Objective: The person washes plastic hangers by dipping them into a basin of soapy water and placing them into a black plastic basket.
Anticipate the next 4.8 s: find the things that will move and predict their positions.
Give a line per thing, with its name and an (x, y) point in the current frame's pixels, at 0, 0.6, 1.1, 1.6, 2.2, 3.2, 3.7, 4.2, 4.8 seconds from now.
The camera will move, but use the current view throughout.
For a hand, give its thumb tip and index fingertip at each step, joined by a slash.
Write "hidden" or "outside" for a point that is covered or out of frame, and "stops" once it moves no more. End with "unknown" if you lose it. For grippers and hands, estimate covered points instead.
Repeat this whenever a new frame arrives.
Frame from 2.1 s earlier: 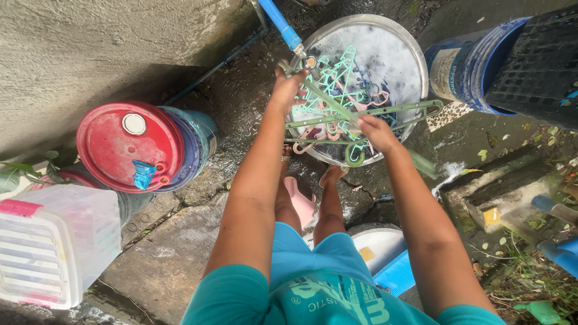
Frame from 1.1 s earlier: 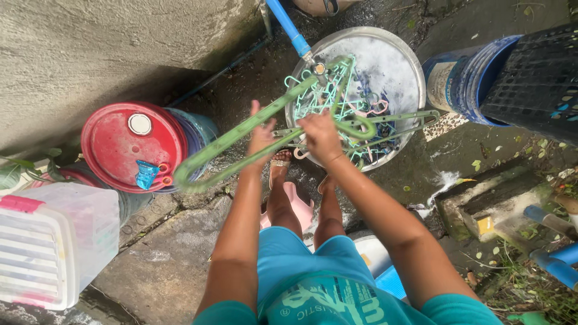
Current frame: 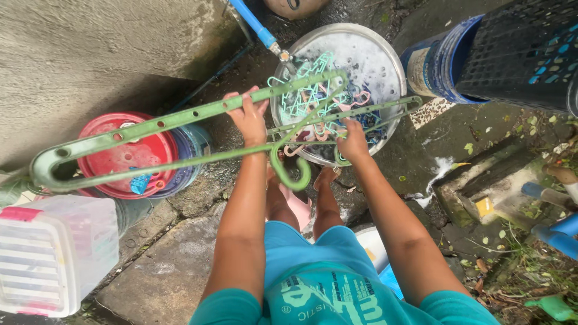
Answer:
large green plastic hanger: (203, 131) (260, 129) (330, 70) (405, 78) (414, 41) (550, 11) (559, 35) hidden hidden
left hand: (246, 96)/(237, 93) (301, 122)/(291, 118) (359, 80)/(345, 76) (288, 48)/(250, 42) (325, 59)/(295, 35) unknown
right hand: (339, 139)/(344, 121) (358, 159)/(346, 145) (385, 153)/(395, 135) (392, 148)/(388, 146) (397, 153)/(394, 147) (484, 121)/(527, 109) (416, 152)/(427, 142) (375, 148)/(376, 142) (329, 157)/(330, 151)

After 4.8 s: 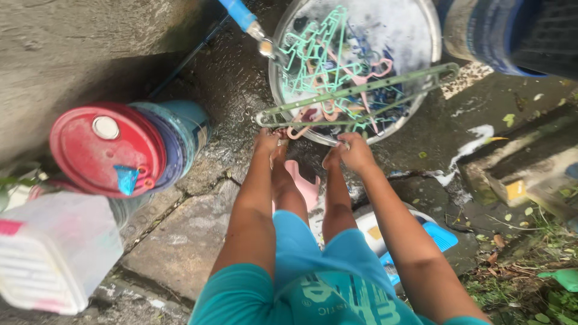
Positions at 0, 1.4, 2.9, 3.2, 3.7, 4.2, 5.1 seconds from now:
large green plastic hanger: (357, 97) (333, 110) (291, 96) (266, 83) (217, 84) (239, 91) (251, 63)
left hand: (279, 135)/(269, 129) (295, 71)/(297, 60) (186, 62)/(195, 56) (197, 76)/(187, 71) (183, 94)/(197, 80) (194, 103)/(204, 99) (242, 51)/(247, 55)
right hand: (339, 145)/(341, 137) (312, 81)/(310, 66) (321, 85)/(325, 86) (301, 79)/(309, 84) (290, 68)/(293, 65) (360, 82)/(363, 78) (347, 111)/(357, 87)

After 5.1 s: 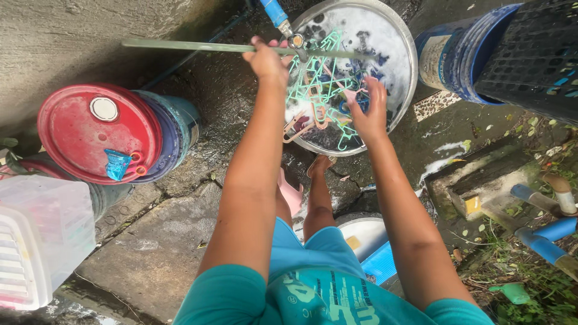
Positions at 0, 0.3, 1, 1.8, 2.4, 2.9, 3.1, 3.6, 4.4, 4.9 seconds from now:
large green plastic hanger: (262, 50) (246, 73) (281, 108) (278, 96) (320, 106) (345, 126) (353, 123) (359, 135) (323, 106) (312, 98)
left hand: (256, 36)/(259, 42) (235, 56)/(233, 64) (313, 64)/(319, 59) (278, 49)/(287, 39) (311, 61)/(318, 53) (312, 73)/(308, 63) (311, 65)/(309, 60) (305, 83)/(304, 78) (303, 77)/(289, 50) (290, 67)/(244, 48)
right hand: (351, 102)/(363, 80) (312, 74)/(312, 57) (321, 79)/(315, 74) (320, 92)/(321, 82) (356, 118)/(361, 111) (379, 138)/(383, 132) (390, 147)/(396, 139) (400, 159)/(403, 152) (357, 114)/(363, 103) (321, 88)/(322, 83)

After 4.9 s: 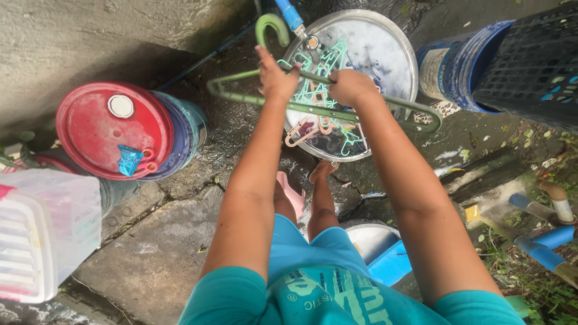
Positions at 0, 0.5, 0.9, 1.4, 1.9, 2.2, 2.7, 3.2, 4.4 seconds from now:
large green plastic hanger: (321, 97) (302, 82) (285, 103) (278, 113) (293, 107) (298, 103) (300, 90) (349, 79) (453, 133)
left hand: (299, 67)/(255, 47) (269, 79)/(246, 87) (257, 79)/(251, 90) (294, 65)/(298, 54) (311, 59)/(312, 58) (310, 58)/(312, 52) (298, 66)/(298, 49) (309, 50)/(317, 50) (379, 124)/(367, 115)
right hand: (330, 87)/(330, 82) (366, 90)/(376, 60) (367, 57)/(359, 55) (310, 63)/(306, 66) (335, 66)/(331, 59) (330, 68)/(322, 66) (339, 49)/(329, 52) (418, 57)/(409, 53) (531, 169)/(528, 153)

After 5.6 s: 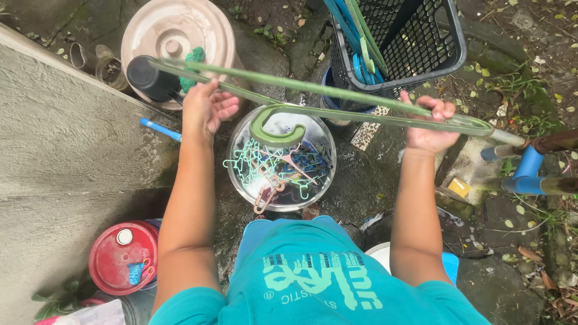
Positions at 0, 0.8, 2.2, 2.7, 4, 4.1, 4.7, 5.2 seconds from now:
large green plastic hanger: (312, 99) (375, 18) hidden hidden hidden hidden hidden hidden
peach plastic hanger: (266, 194) (266, 194) (266, 194) (285, 198) (243, 158) (243, 160) (240, 175) (255, 178)
left hand: (214, 76)/(213, 80) outside (283, 217)/(280, 218) (275, 205)/(275, 207) (271, 200)/(274, 200) (265, 197)/(266, 196) (233, 165)/(227, 154) (239, 153)/(234, 150)
right hand: (463, 113)/(448, 118) (358, 132)/(349, 130) (326, 184)/(324, 185) (293, 226)/(294, 217) (281, 186)/(278, 179) (287, 183)/(286, 177) (295, 161)/(296, 158) (258, 161)/(257, 161)

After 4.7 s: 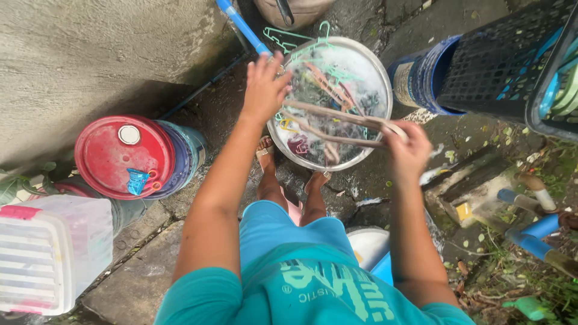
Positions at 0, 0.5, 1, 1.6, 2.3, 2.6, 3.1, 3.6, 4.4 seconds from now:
peach plastic hanger: (339, 125) (297, 112) (279, 109) (292, 114) (287, 120) (283, 119) (281, 95) (297, 107) (305, 108)
left hand: (285, 85)/(288, 66) (297, 71)/(292, 63) (279, 94)/(280, 83) (289, 88)/(287, 84) (282, 97)/(280, 92) (281, 93)/(278, 89) (220, 74)/(224, 68) (243, 88)/(245, 87) (280, 84)/(279, 80)
right hand: (387, 130)/(390, 126) (299, 87)/(296, 86) (287, 94)/(283, 86) (298, 87)/(297, 78) (292, 91)/(289, 91) (301, 90)/(295, 86) (335, 98)/(346, 97) (283, 95)/(291, 98) (289, 98)/(291, 95)

